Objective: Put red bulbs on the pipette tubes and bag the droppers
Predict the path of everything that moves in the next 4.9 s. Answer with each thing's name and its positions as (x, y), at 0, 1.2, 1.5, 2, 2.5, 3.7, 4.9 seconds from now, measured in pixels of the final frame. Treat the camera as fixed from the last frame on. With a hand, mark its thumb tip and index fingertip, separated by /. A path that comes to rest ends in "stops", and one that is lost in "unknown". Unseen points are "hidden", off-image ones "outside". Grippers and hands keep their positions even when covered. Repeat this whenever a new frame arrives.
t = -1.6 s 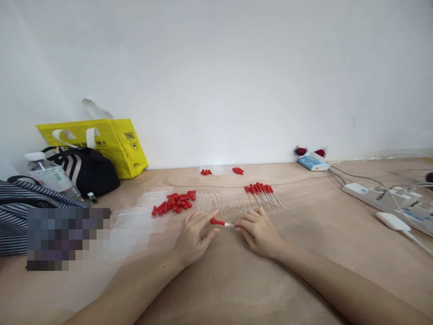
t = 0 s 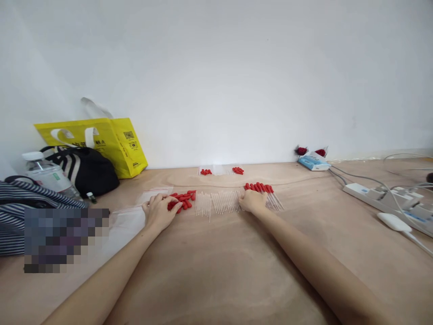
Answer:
red rubber bulb: hidden (219, 234) (219, 232) (219, 228) (215, 232) (224, 221) (246, 188)
clear glass pipette tube: hidden (241, 226) (237, 227) (234, 229) (230, 233) (236, 225) hidden
left hand: (179, 202)/(177, 202) (222, 241)/(222, 228) (221, 232)/(223, 234) (219, 228)/(222, 231) (221, 232)/(220, 236) (217, 232)/(220, 222) (197, 216)/(197, 218)
right hand: (242, 197)/(245, 201) (246, 228)/(243, 230) (243, 231)/(240, 232) (240, 236)/(236, 235) (239, 236)/(232, 238) (241, 225)/(240, 228) (243, 198)/(247, 202)

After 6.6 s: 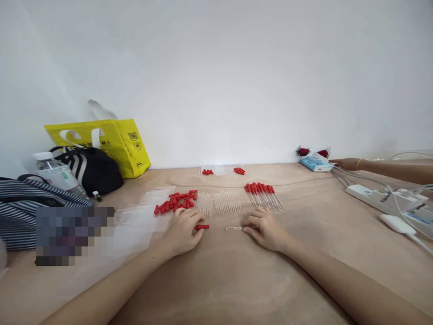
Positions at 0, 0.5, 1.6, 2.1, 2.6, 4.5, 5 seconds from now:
red rubber bulb: (202, 227) (217, 231) (219, 231) (219, 232) (215, 231) (243, 189) (244, 189)
left hand: (200, 229)/(204, 227) (218, 232)/(220, 233) (218, 231)/(223, 233) (219, 231)/(225, 235) (218, 232)/(221, 231) (213, 232)/(214, 232) unknown
right hand: (244, 229)/(244, 229) (243, 226)/(242, 229) (240, 230)/(234, 234) (239, 230)/(233, 234) (236, 230)/(233, 233) (243, 196)/(246, 198) (239, 198)/(243, 201)

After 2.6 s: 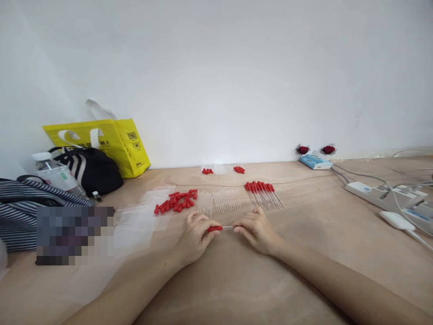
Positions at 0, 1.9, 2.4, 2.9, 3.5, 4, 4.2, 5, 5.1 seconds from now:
red rubber bulb: (215, 228) (242, 188) stops
clear glass pipette tube: (230, 228) hidden hidden hidden (249, 199) stops
clear glass pipette tube: hidden hidden hidden hidden (239, 217) (232, 226) (231, 227) (229, 233) (229, 232)
right hand: (236, 228)/(233, 231) (243, 194)/(245, 196) (239, 197)/(242, 200) (240, 196)/(243, 200) (250, 221)/(241, 220) (242, 231)/(237, 232) (240, 234)/(235, 235) (237, 232)/(232, 237) (236, 233)/(232, 239)

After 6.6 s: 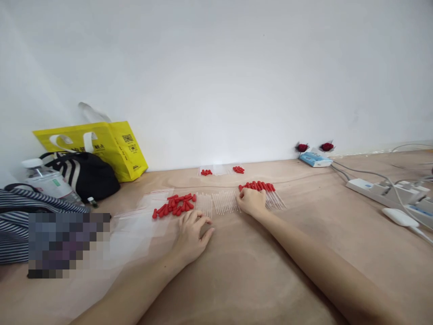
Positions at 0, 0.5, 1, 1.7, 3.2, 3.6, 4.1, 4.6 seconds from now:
clear glass pipette tube: hidden hidden hidden (241, 228) (230, 235) stops
left hand: (210, 229)/(211, 226) (188, 202)/(186, 205) (196, 195)/(191, 200) (210, 236)/(211, 238) (218, 234)/(222, 234) (220, 239)/(224, 241) (223, 241)/(225, 245) (219, 238)/(220, 239)
right hand: (241, 196)/(242, 199) (239, 200)/(241, 203) (252, 209)/(254, 214) (250, 229)/(252, 230) (238, 236)/(237, 242) (239, 237)/(237, 241) (236, 238)/(233, 243) (237, 238)/(235, 238)

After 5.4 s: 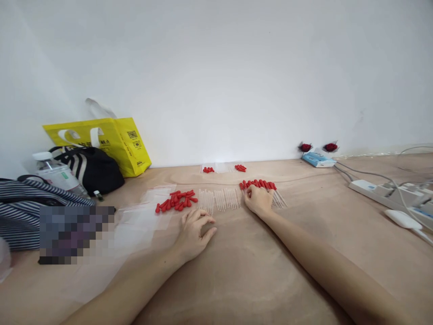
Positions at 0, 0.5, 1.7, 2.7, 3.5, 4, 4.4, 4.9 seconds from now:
red rubber bulb: hidden hidden (216, 218) (220, 226) (220, 231) (218, 235) (216, 233) (241, 186)
clear glass pipette tube: hidden hidden (248, 212) (234, 224) (231, 232) (231, 234) (230, 231) hidden
left hand: (213, 229)/(215, 225) (211, 227)/(213, 226) (215, 219)/(216, 219) (219, 228)/(222, 228) (222, 231)/(223, 235) (223, 235)/(224, 238) (222, 232)/(222, 235) (209, 223)/(210, 212)
right hand: (248, 192)/(248, 194) (240, 195)/(242, 198) (255, 218)/(252, 220) (243, 229)/(236, 228) (240, 234)/(233, 236) (236, 232)/(231, 236) (236, 233)/(230, 231) (247, 195)/(247, 193)

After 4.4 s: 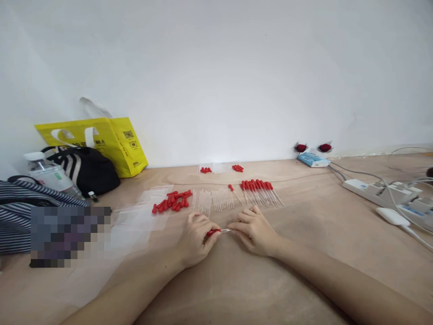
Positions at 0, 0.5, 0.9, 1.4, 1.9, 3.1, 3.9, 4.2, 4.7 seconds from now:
red rubber bulb: (213, 232) (238, 186) stops
clear glass pipette tube: (227, 230) hidden hidden hidden hidden (244, 198) stops
clear glass pipette tube: hidden hidden hidden hidden hidden (241, 221) (231, 222) (229, 225) (231, 229)
left hand: (219, 232)/(219, 235) (206, 223)/(207, 212) (205, 224)/(207, 219) (207, 221)/(204, 221) (201, 214)/(199, 214) (219, 237)/(223, 229) (218, 227)/(222, 225) (219, 224)/(221, 226) (221, 230)/(222, 235)
right hand: (233, 232)/(227, 231) (244, 195)/(244, 193) (238, 193)/(240, 195) (233, 196)/(236, 199) (232, 197)/(235, 199) (246, 227)/(242, 222) (240, 225)/(238, 227) (236, 229)/(237, 234) (238, 230)/(233, 232)

